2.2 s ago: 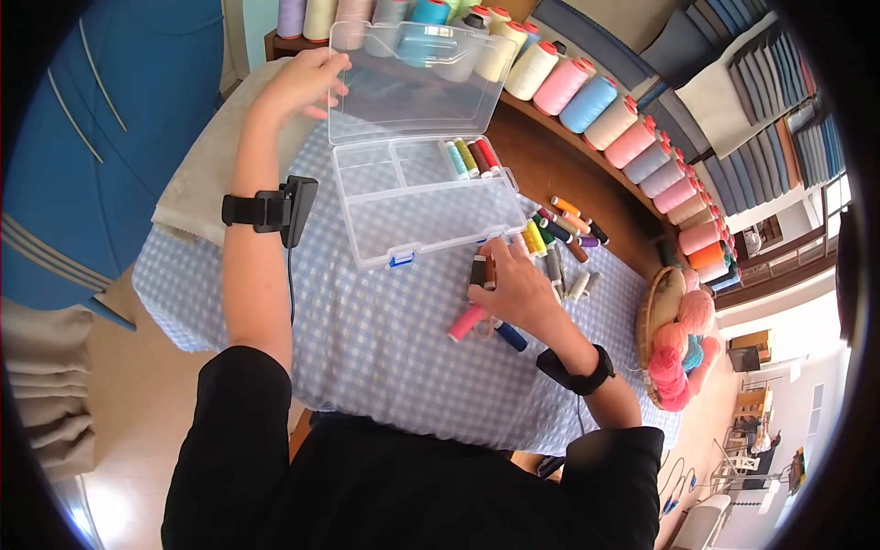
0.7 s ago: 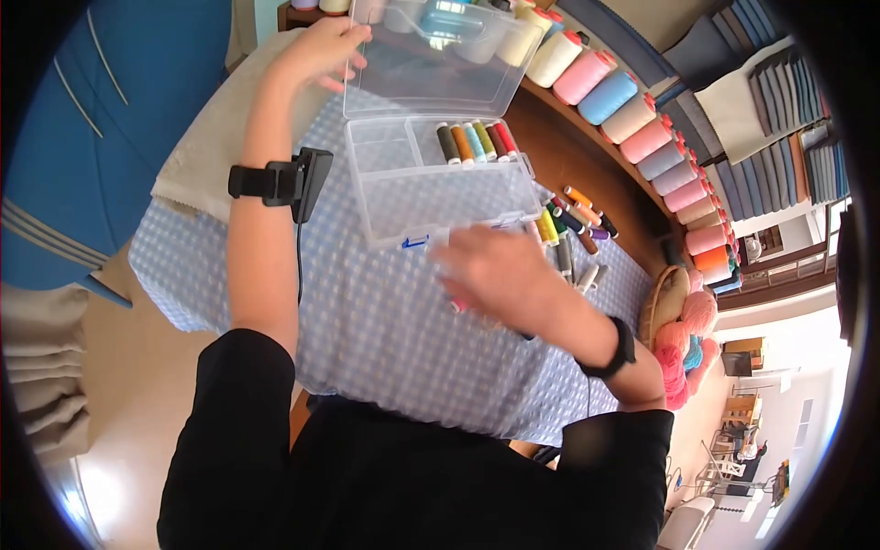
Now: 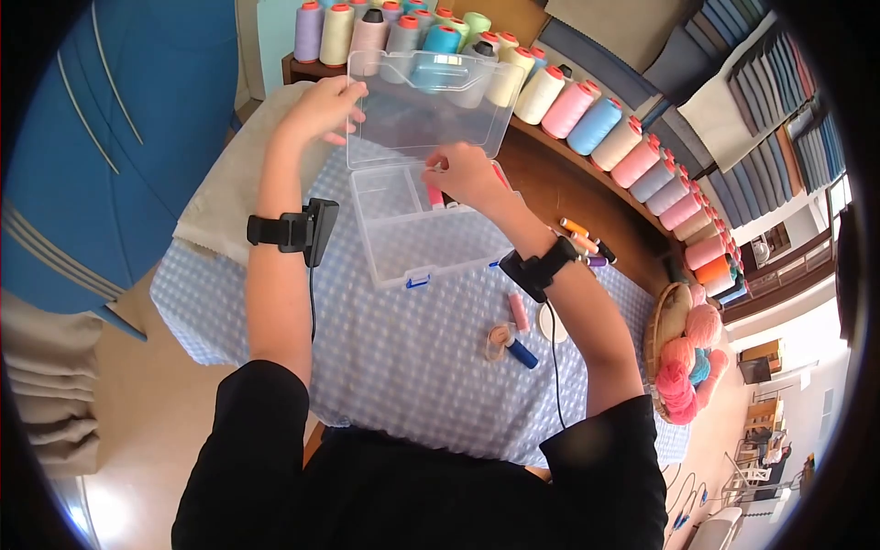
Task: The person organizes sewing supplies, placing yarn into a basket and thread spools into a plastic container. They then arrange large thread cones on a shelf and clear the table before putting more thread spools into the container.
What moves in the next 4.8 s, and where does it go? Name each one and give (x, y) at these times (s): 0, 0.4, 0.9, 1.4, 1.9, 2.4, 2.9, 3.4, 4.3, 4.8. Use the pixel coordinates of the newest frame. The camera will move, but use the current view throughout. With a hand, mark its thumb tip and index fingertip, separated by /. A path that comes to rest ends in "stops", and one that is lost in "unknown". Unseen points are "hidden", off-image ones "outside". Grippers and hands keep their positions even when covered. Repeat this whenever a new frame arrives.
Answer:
light pink thread spool: hidden (511, 310) (421, 182) stops
orange, tan and peach thread spools: (576, 232) (576, 232) (576, 232) (576, 232) (574, 233) (561, 191) (395, 188) (389, 191) (382, 192) (391, 191)
right hand: (429, 170)/(434, 161) (510, 308)/(513, 297) (418, 189)/(415, 163) (440, 187)/(453, 189) (579, 251)/(566, 221) (551, 210)/(556, 196) (381, 202)/(404, 184) (382, 201)/(398, 185) (376, 192)/(386, 175) (489, 296)/(493, 279)

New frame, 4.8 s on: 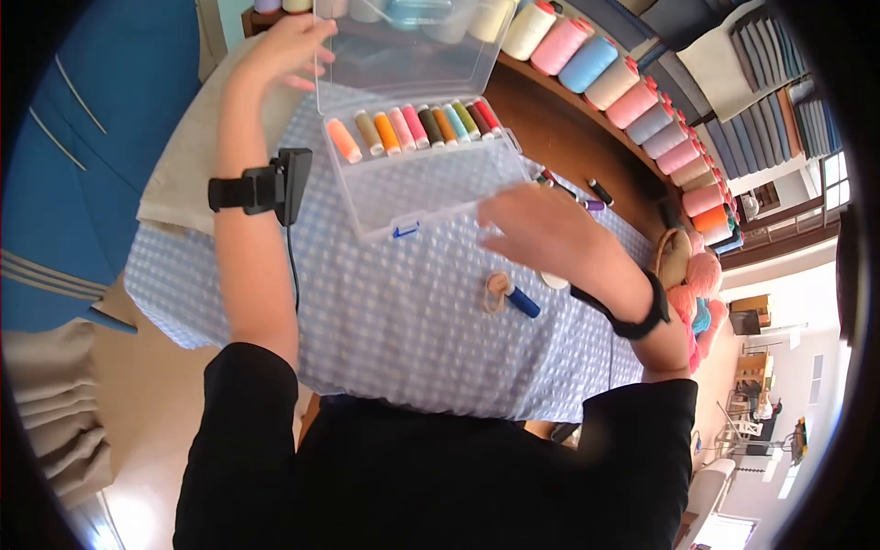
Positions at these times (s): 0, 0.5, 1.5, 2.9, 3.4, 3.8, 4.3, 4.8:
blue thread spool: (523, 301) (482, 210) (354, 129) stops
navy, yellow, green and maroon thread spools: hidden hidden (556, 193) (576, 160) (515, 170) stops
right hand: (486, 243)/(490, 223) (474, 210)/(491, 183) (558, 202)/(559, 165) (556, 156)/(551, 131) (486, 161)/(496, 140) (495, 153)/(504, 139) (500, 155)/(509, 146) (492, 173)/(515, 163)

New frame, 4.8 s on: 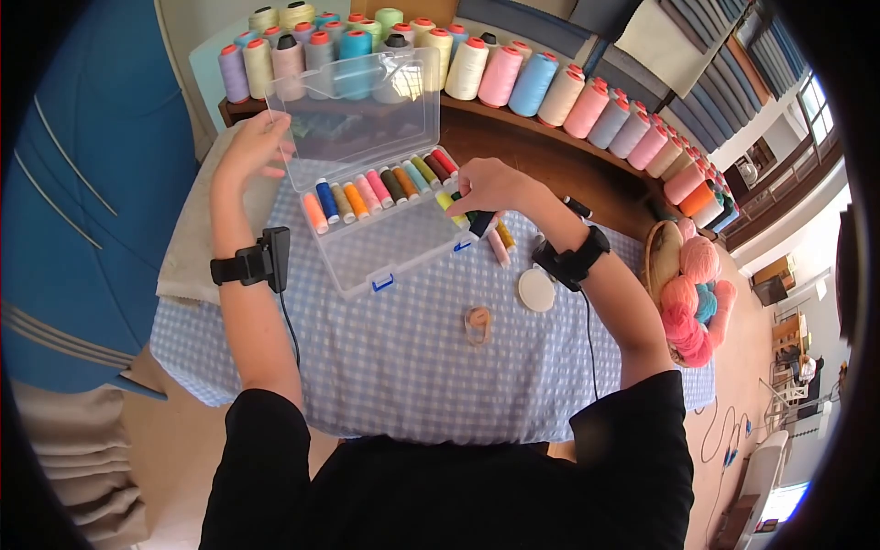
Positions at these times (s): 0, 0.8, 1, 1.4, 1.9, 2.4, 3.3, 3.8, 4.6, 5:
mustard and pale pink thread spools: (500, 242) (500, 242) (500, 242) (500, 242) (501, 238) (461, 196) (427, 225) stops
purple and black thread spools: (577, 214) (577, 214) (577, 214) (577, 214) (577, 214) (577, 214) (568, 210) (565, 210) (392, 232) (394, 229)
right hand: (452, 216)/(474, 201) (444, 231)/(450, 207) (450, 232)/(454, 212) (434, 224)/(431, 206) (492, 251)/(497, 214) (457, 201)/(454, 178) (572, 222)/(567, 207) (568, 223)/(567, 206) (398, 245)/(403, 228) (398, 245)/(411, 234)

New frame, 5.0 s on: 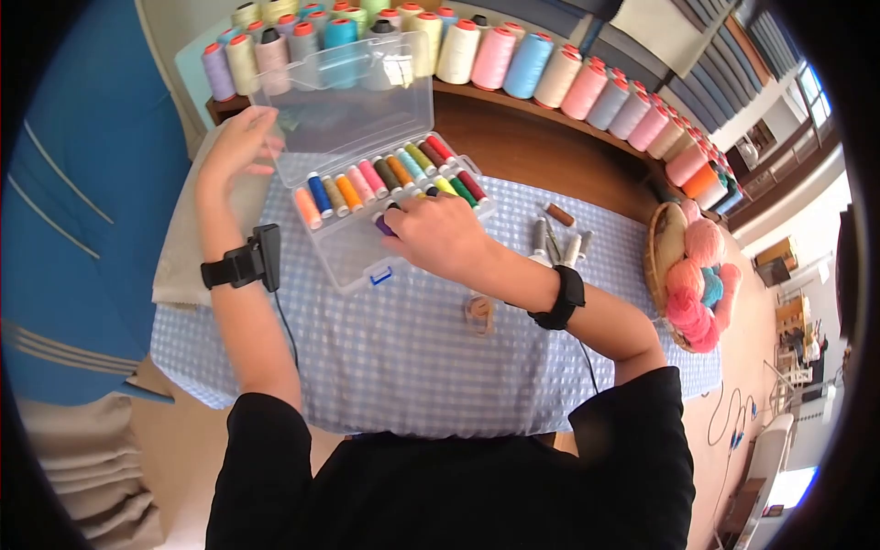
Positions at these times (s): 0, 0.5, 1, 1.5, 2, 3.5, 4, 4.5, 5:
white and gray thread spools: (577, 246) (573, 247) (492, 220) (360, 234) (346, 242) (375, 239) stops
gray and rust brown thread spools: (550, 225) (550, 225) (550, 225) (550, 225) (550, 225) (540, 229) (356, 234) (336, 259) (350, 251)
right hand: (393, 237)/(407, 224) (568, 249)/(580, 234) (490, 236)/(488, 204) (359, 254)/(368, 219) (349, 251)/(357, 213) (533, 235)/(534, 218) (348, 240)/(341, 213) (313, 240)/(318, 219) (455, 303)/(451, 277)

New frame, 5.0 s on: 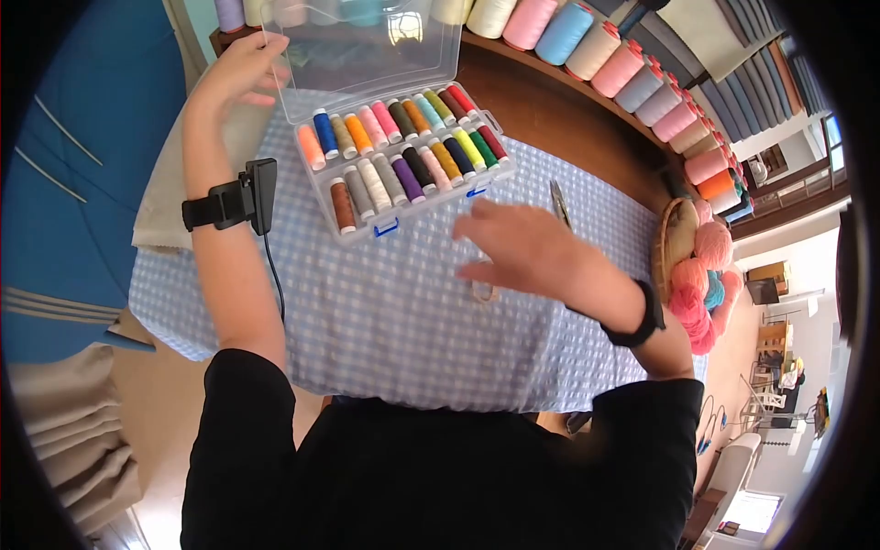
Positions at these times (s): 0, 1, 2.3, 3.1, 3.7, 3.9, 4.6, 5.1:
pale pink measuring tape: (484, 289) (523, 148) (567, 146) (537, 171) (594, 129) (588, 121) (566, 138) (572, 150)
left hand: (287, 38)/(283, 44) (453, 109)/(441, 100) (486, 119)/(494, 98) (549, 105)/(551, 71) (563, 145)/(561, 123) (555, 131)/(558, 113) (553, 144)/(561, 122) (548, 156)/(553, 146)
right hand: (466, 266)/(465, 236) (511, 162)/(517, 147) (554, 155)/(552, 129) (515, 183)/(507, 162) (578, 142)/(580, 126) (571, 143)/(573, 127) (561, 159)/(559, 127) (576, 153)/(577, 147)

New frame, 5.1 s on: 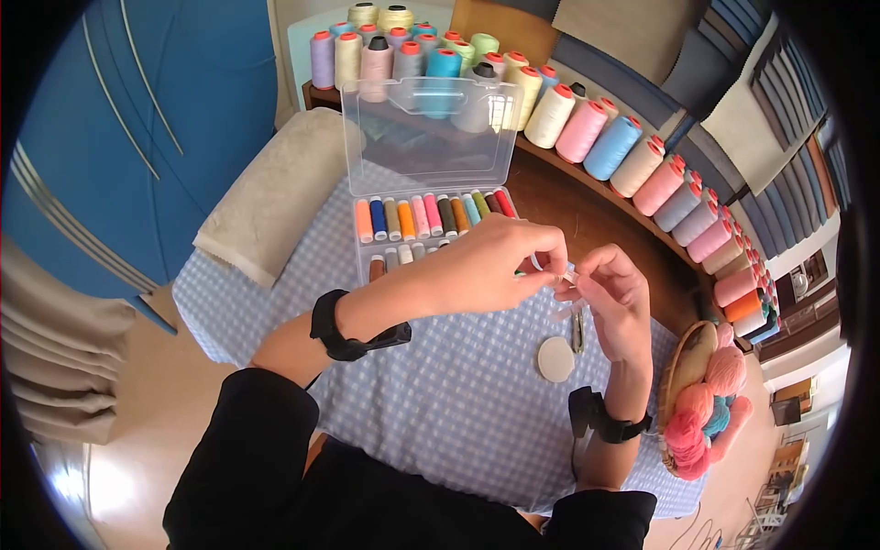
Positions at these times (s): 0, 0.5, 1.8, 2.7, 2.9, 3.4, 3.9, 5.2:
pale pink measuring tape: (568, 275) (575, 272) (574, 286) (567, 273) (571, 282) (574, 268) (575, 267) (365, 221)
left hand: (549, 277)/(556, 268) (571, 281)/(588, 262) (562, 291)/(572, 276) (568, 286)/(571, 264) (565, 290)/(568, 274) (574, 279)/(583, 253) (573, 277)/(570, 261) (369, 236)/(369, 225)
right hand: (579, 276)/(580, 271) (585, 273)/(583, 260) (587, 284)/(594, 274) (585, 273)/(587, 269) (591, 282)/(593, 275) (589, 267)/(588, 262) (595, 257)/(583, 259) (627, 270)/(586, 256)

